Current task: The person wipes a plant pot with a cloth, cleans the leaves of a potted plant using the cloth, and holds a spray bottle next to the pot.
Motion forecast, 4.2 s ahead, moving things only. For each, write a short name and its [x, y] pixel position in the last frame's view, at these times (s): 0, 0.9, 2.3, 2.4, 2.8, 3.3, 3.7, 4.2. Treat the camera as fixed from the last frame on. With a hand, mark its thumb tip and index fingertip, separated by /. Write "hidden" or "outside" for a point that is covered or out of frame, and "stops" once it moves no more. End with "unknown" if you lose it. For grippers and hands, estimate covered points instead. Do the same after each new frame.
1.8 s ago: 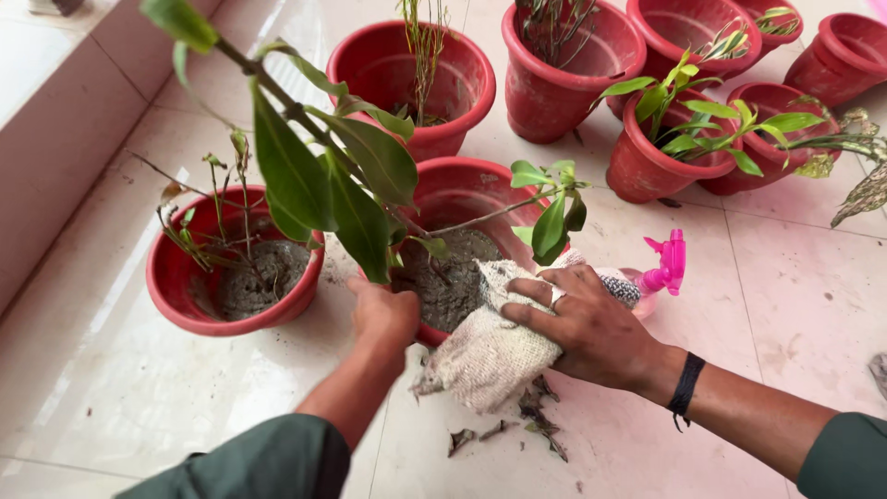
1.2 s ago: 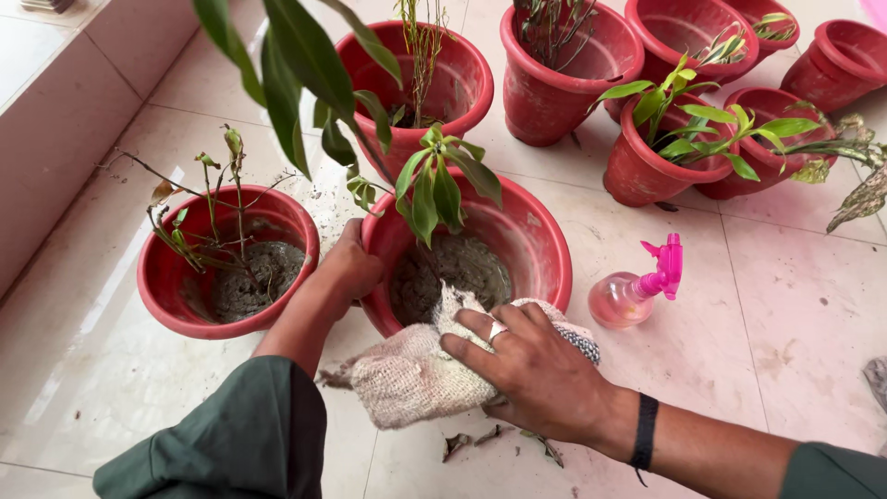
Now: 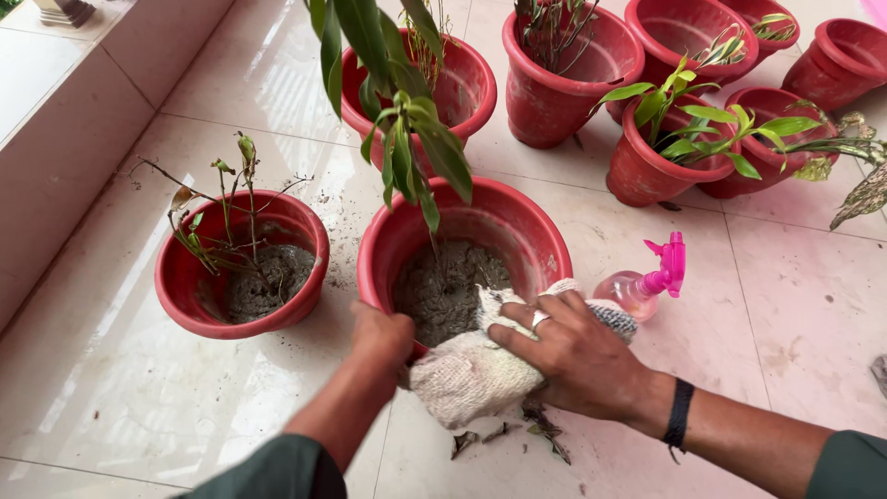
red pot with tall broad-leaved plant: [464, 273] [458, 260] [450, 255] [450, 257] [446, 257] stops
cream woven cloth: [492, 360] [514, 333] [512, 324] [521, 311] [497, 324] [439, 350] [483, 338] [491, 327]
left hand: [398, 321]/[375, 311] [375, 283]/[357, 258] [376, 284]/[357, 244] [374, 284]/[357, 246] [378, 286]/[343, 259] [361, 293]/[333, 253] [363, 291]/[342, 250] [364, 289]/[340, 258]
right hand: [519, 388]/[494, 329] [539, 340]/[512, 306] [534, 345]/[499, 299] [538, 328]/[506, 290] [522, 339]/[495, 290] [470, 373]/[446, 309] [520, 352]/[477, 306] [512, 340]/[486, 292]

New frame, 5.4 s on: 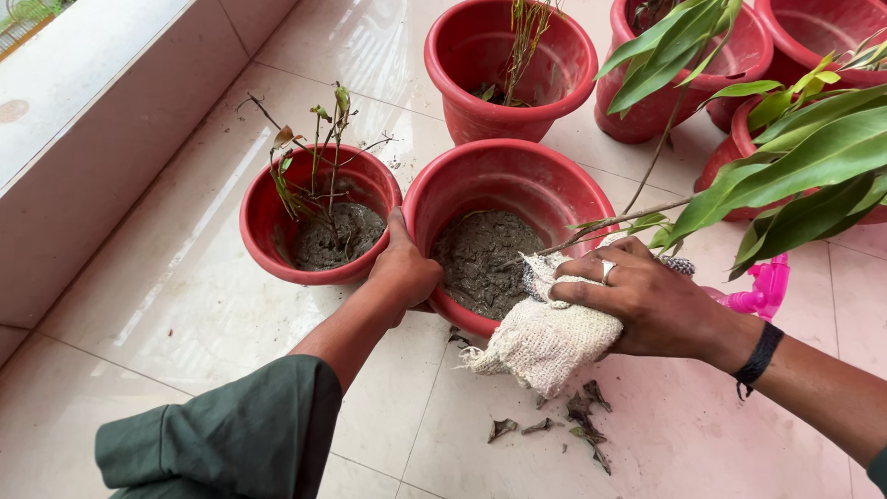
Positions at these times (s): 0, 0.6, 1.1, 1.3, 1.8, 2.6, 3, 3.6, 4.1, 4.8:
red pot with tall broad-leaved plant: [507, 240] [509, 225] [503, 232] [509, 228] [507, 230] [507, 233] [506, 236] [495, 222] [512, 224] [524, 225]
cream woven cloth: [552, 328] [512, 319] [495, 325] [500, 328] [533, 330] [545, 324] [539, 330] [496, 331] [526, 316] [522, 324]
left hand: [429, 275]/[388, 204] [439, 266]/[426, 246] [438, 277]/[399, 268] [447, 277]/[405, 253] [428, 257]/[397, 236] [443, 274]/[401, 240] [461, 278]/[410, 261] [412, 259]/[389, 221] [465, 280]/[421, 264] [507, 226]/[495, 197]
right hand: [580, 344]/[556, 295] [546, 344]/[530, 284] [524, 365]/[502, 297] [524, 360]/[514, 293] [561, 347]/[535, 289] [575, 342]/[552, 283] [580, 359]/[539, 290] [541, 347]/[522, 288] [577, 327]/[553, 277] [547, 354]/[537, 284]

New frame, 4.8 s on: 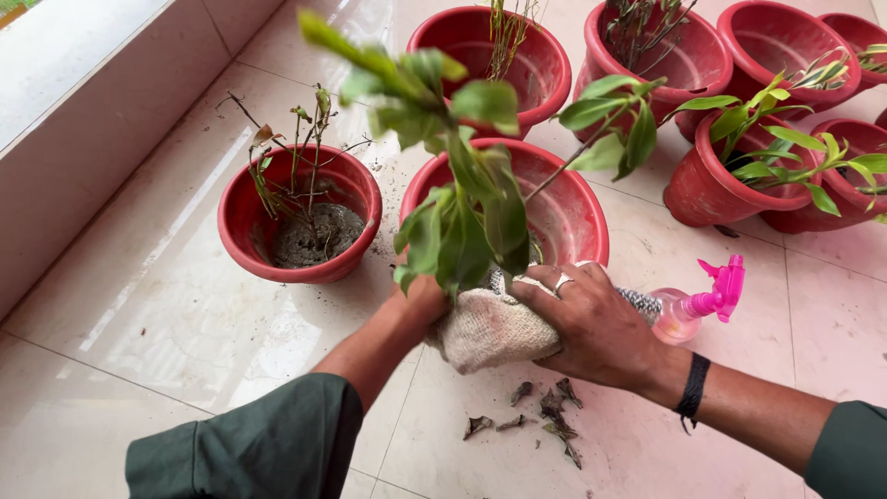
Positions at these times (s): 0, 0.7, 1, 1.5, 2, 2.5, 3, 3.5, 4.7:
red pot with tall broad-leaved plant: [504, 230] [509, 223] [512, 224] [502, 233] [514, 232] [523, 241] [519, 242] stops
cream woven cloth: [502, 324] [504, 313] [519, 319] [561, 305] [519, 316] [515, 340] [565, 319] [507, 325] [563, 317]
left hand: [488, 231]/[477, 202] [450, 262]/[424, 242] [450, 251]/[438, 228] [469, 281]/[420, 267] [468, 273]/[420, 253] [441, 256]/[425, 223] [445, 270]/[427, 201] [452, 273]/[399, 211] [441, 256]/[407, 188]
right hand: [525, 354]/[516, 286] [529, 337]/[521, 276] [550, 348]/[536, 278] [580, 323]/[556, 275] [540, 343]/[532, 282] [546, 374]/[530, 299] [584, 333]/[568, 286] [516, 356]/[525, 291] [579, 329]/[564, 282]

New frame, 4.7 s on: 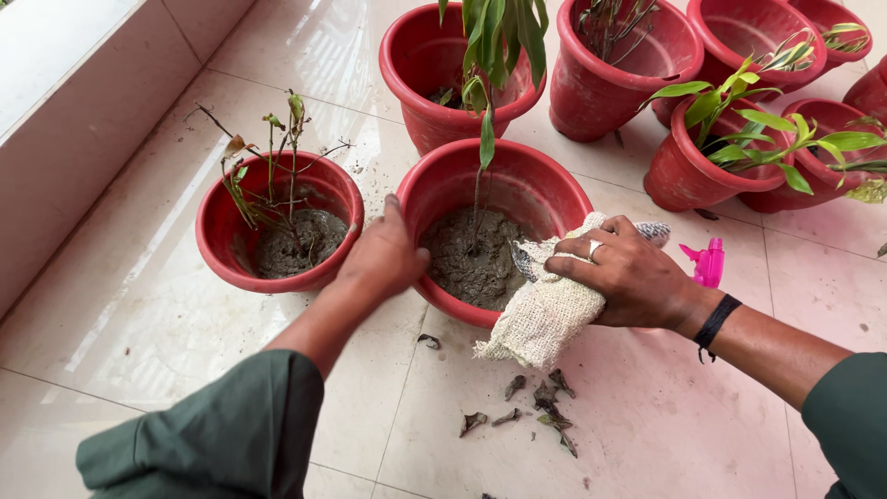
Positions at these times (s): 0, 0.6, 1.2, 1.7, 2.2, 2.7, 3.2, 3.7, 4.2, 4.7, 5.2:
red pot with tall broad-leaved plant: [495, 233] [487, 229] [483, 235] [483, 225] [476, 224] [473, 225] [484, 218] [476, 226] [475, 217] [473, 222] [469, 211]
cream woven cloth: [547, 304] [495, 324] [542, 302] [489, 313] [523, 305] [530, 293] [499, 306] [558, 281] [491, 300] [530, 304] [492, 296]
left hand: [423, 252]/[383, 186] [424, 273]/[386, 239] [399, 249]/[376, 218] [412, 270]/[364, 221] [395, 250]/[374, 208] [461, 311]/[436, 296] [432, 287]/[416, 287] [416, 274]/[414, 280] [429, 261]/[381, 192] [382, 231]/[384, 161] [391, 225]/[361, 168]
right hand: [565, 315]/[547, 269] [525, 340]/[514, 277] [562, 316]/[539, 267] [512, 337]/[506, 273] [550, 323]/[527, 268] [550, 303]/[533, 254] [534, 326]/[517, 263] [577, 280]/[549, 242] [507, 318]/[501, 259] [552, 315]/[529, 259] [541, 284]/[521, 239]

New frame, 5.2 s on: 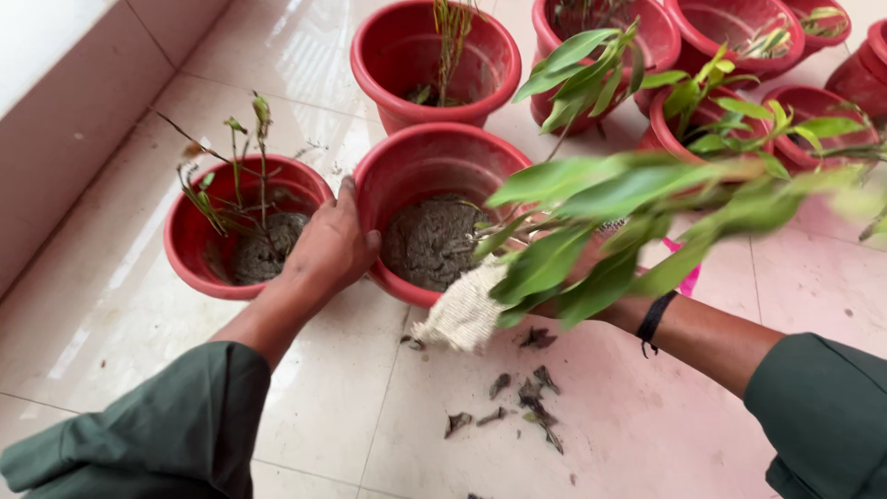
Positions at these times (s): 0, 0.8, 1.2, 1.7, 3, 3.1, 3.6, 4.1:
red pot with tall broad-leaved plant: [449, 216] [451, 228] [447, 217] [458, 225] [467, 229] stops
cream woven cloth: [474, 302] [477, 325] [459, 326] [528, 311] [557, 271] [552, 265] [504, 308] [521, 303]
left hand: [370, 233]/[338, 176] [396, 268]/[341, 205] [390, 264]/[339, 192] [383, 242]/[350, 168] [389, 241]/[383, 194] [384, 236]/[356, 182] [401, 252]/[359, 180] [456, 324]/[451, 325]
right hand: [523, 288]/[500, 243] [518, 310]/[504, 269] [518, 311]/[500, 275] [544, 308]/[524, 258] [578, 283]/[547, 239] [571, 282]/[546, 231] [517, 354]/[518, 278] [536, 321]/[513, 269]

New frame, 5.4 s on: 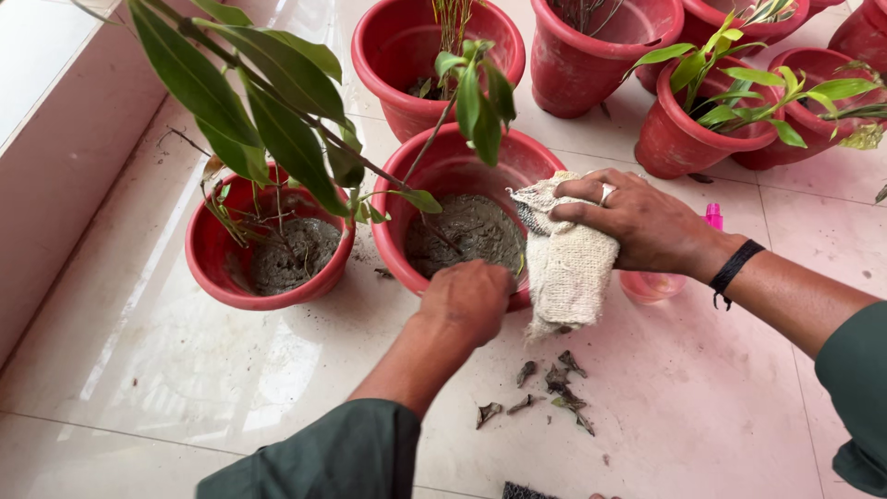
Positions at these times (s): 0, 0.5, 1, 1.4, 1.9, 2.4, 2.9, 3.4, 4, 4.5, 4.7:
cream woven cloth: [567, 252] [568, 252] [568, 203] [567, 203] [566, 189] [572, 278] [560, 366] [545, 374] [575, 361] stops
left hand: [487, 297]/[496, 302] [496, 302]/[508, 295] [486, 304]/[498, 301] [489, 300]/[500, 300] [491, 300]/[500, 299] [493, 310]/[504, 305] [499, 309]/[509, 305] [549, 301]/[549, 297] [537, 304]/[550, 295] [536, 301]/[545, 296] [540, 300]/[541, 290]
right hand: [581, 263]/[553, 217] [589, 263]/[555, 215] [572, 237]/[581, 174] [570, 233]/[588, 169] [564, 224]/[591, 166] [593, 324]/[594, 242] [582, 369]/[568, 319] [572, 374]/[553, 302] [685, 244]/[731, 181] [675, 260]/[692, 246] [684, 256]/[702, 240]

